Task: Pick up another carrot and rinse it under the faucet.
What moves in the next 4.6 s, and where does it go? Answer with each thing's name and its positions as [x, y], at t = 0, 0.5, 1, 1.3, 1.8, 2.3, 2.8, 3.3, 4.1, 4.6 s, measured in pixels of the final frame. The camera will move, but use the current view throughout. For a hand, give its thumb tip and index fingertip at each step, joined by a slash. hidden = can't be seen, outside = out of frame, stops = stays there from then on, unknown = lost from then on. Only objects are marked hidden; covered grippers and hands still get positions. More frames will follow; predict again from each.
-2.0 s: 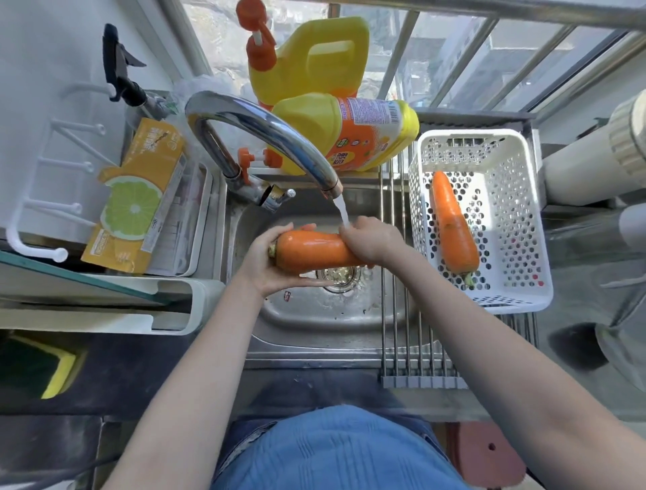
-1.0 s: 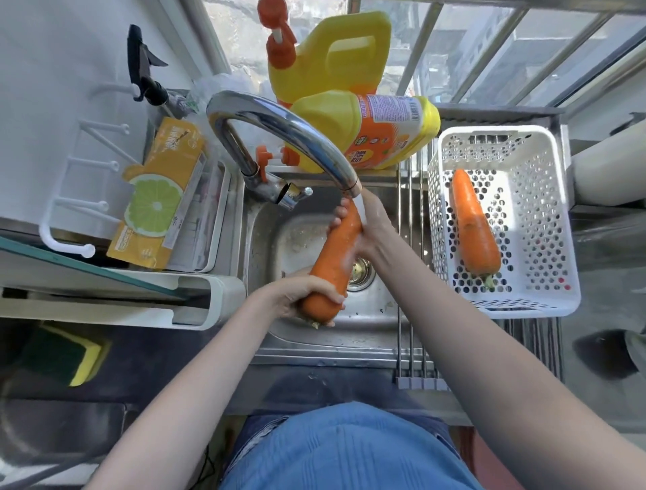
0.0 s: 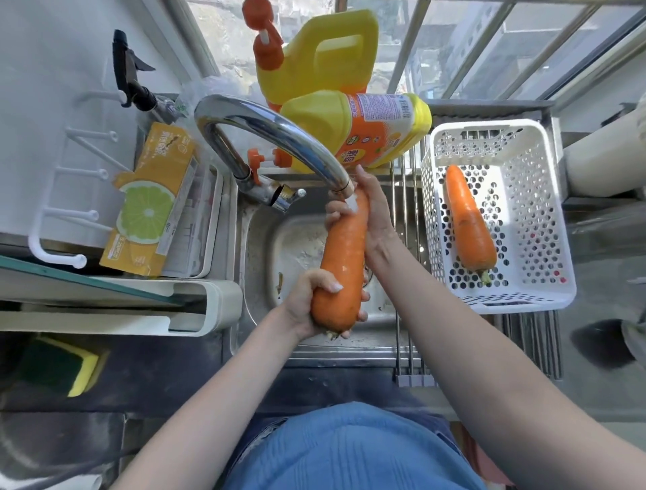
large orange carrot: [344, 259] [321, 253] [331, 260] [330, 271] [332, 263] [330, 251] [343, 248] [347, 245] [345, 232] [342, 243]
left hand: [349, 298]/[370, 284] [346, 273]/[324, 266] [347, 295]/[351, 287] [335, 295]/[362, 296] [333, 273]/[360, 288] [352, 268]/[344, 265] [333, 224]/[340, 263] [350, 218]/[353, 245] [348, 257]/[328, 250] [343, 227]/[361, 259]
right hand: [335, 165]/[333, 182] [330, 190]/[323, 198] [315, 189]/[322, 201] [339, 176]/[326, 197] [343, 174]/[335, 188] [351, 184]/[326, 201] [340, 199]/[348, 212] [332, 198]/[335, 205] [324, 216]/[335, 215] [367, 188]/[344, 211]

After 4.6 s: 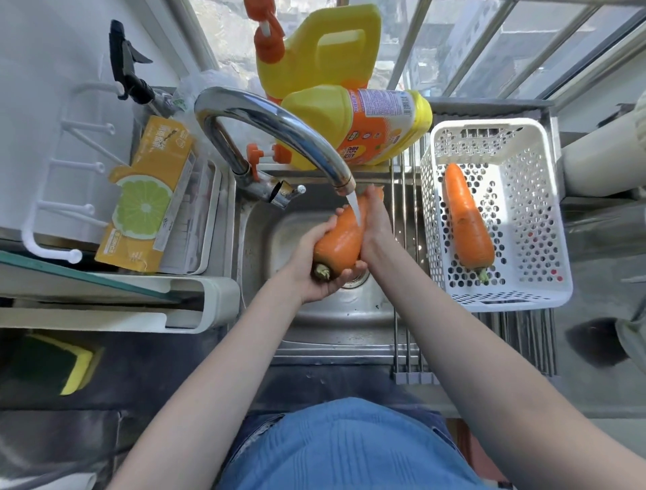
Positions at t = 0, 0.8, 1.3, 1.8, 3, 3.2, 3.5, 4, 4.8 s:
large orange carrot: [341, 240] [341, 223] [334, 256] [326, 250] [361, 248] [360, 249] [349, 241] [330, 247] [328, 242]
left hand: [343, 224]/[361, 257] [358, 221]/[336, 196] [362, 254]/[352, 224] [361, 229]/[349, 207] [365, 164]/[358, 181] [334, 173]/[344, 181] [303, 199]/[314, 205] [336, 267]/[334, 262] [357, 265]/[346, 248]
right hand: [367, 186]/[344, 208] [352, 238]/[351, 261] [322, 201]/[319, 209] [331, 177]/[322, 194] [336, 251]/[340, 284] [366, 239]/[349, 279] [374, 227]/[373, 270] [342, 169]/[351, 181] [333, 178]/[323, 176]

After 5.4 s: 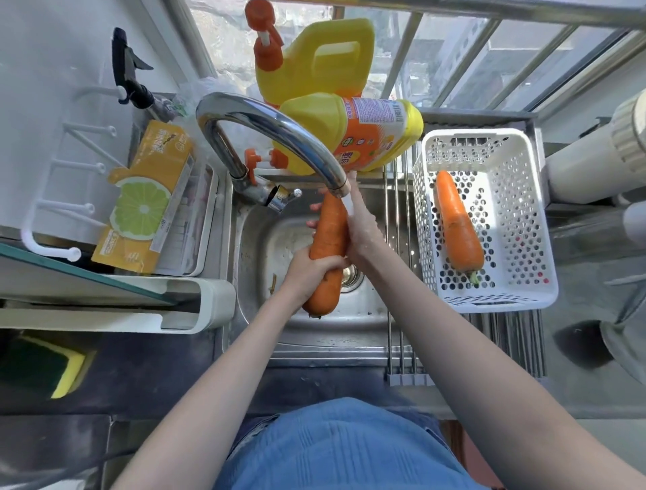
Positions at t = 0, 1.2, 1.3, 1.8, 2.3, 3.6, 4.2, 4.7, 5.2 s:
large orange carrot: [329, 248] [332, 237] [341, 241] [337, 249] [346, 247] [305, 257] [335, 250] [353, 227] [342, 235]
left hand: [350, 263]/[342, 255] [334, 214]/[334, 244] [336, 211]/[348, 244] [324, 227]/[355, 247] [356, 242]/[357, 251] [326, 300]/[310, 277] [352, 262]/[358, 258] [359, 250]/[345, 232] [369, 239]/[364, 233]
right hand: [344, 175]/[322, 193] [378, 187]/[337, 193] [366, 201]/[336, 212] [335, 274]/[334, 241] [339, 188]/[341, 199] [310, 202]/[312, 202] [362, 156]/[351, 193] [377, 167]/[370, 182] [356, 150]/[363, 170]

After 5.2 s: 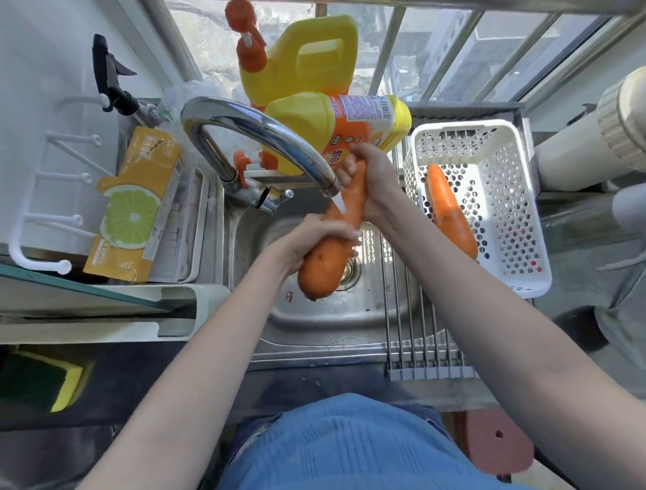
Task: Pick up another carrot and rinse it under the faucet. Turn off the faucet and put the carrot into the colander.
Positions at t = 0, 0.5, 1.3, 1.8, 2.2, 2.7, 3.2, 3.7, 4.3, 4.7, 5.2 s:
large orange carrot: [335, 234] [334, 241] [365, 230] [344, 244] [336, 224] [333, 228] [357, 242] [368, 241] [356, 265] [355, 253] [389, 246]
chrome faucet handle: [276, 198] [276, 198] [276, 198] [276, 195] [278, 194] [257, 176] [268, 196] stops
left hand: [362, 236]/[358, 231] [299, 227]/[325, 254] [271, 201]/[301, 209] [292, 187]/[284, 186] [291, 191]/[288, 188] [255, 149]/[264, 163] [316, 254]/[332, 269] [326, 236]/[322, 244] [358, 286]/[346, 242] [378, 266]/[359, 189] [403, 272]/[385, 221]
right hand: [346, 148]/[353, 169] [394, 189]/[385, 192] [357, 195]/[371, 205] [335, 213]/[349, 224] [313, 218]/[328, 214] [313, 222]/[327, 219] [346, 200]/[360, 207] [410, 209]/[416, 212] [354, 242]/[344, 268] [346, 297]/[355, 236] [357, 264]/[392, 228]

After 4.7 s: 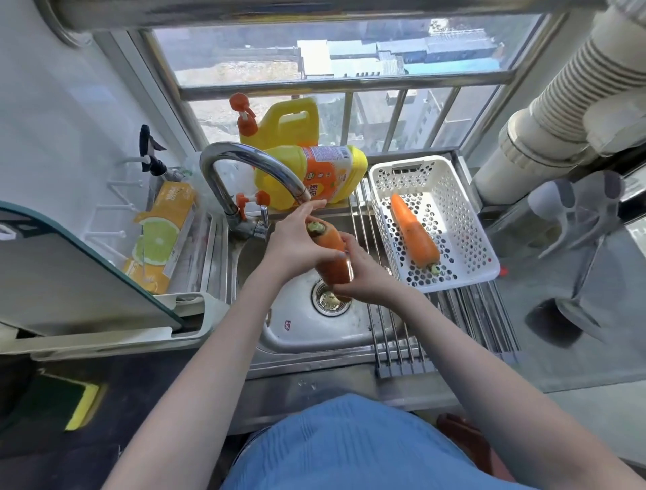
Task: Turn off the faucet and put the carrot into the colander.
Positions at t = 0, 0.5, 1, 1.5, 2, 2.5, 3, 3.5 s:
large orange carrot: [330, 251] [356, 243] [390, 208] [431, 194] [432, 215] [436, 205] [420, 218] [409, 221]
white plastic colander: [433, 222] [433, 222] [433, 222] [433, 222] [433, 222] [427, 224] [418, 230] [417, 230]
left hand: [346, 253]/[326, 199] [366, 257]/[351, 225] [383, 226]/[374, 217] [383, 224]/[387, 198] [396, 208]/[392, 171] [381, 223]/[379, 210] [375, 227]/[384, 220] [374, 226]/[360, 209]
right hand: [327, 290]/[331, 242] [332, 259]/[357, 231] [363, 212]/[402, 202] [495, 176]/[449, 185] [433, 222]/[448, 216] [430, 218]/[453, 213] [426, 238]/[430, 215] [416, 238]/[406, 220]

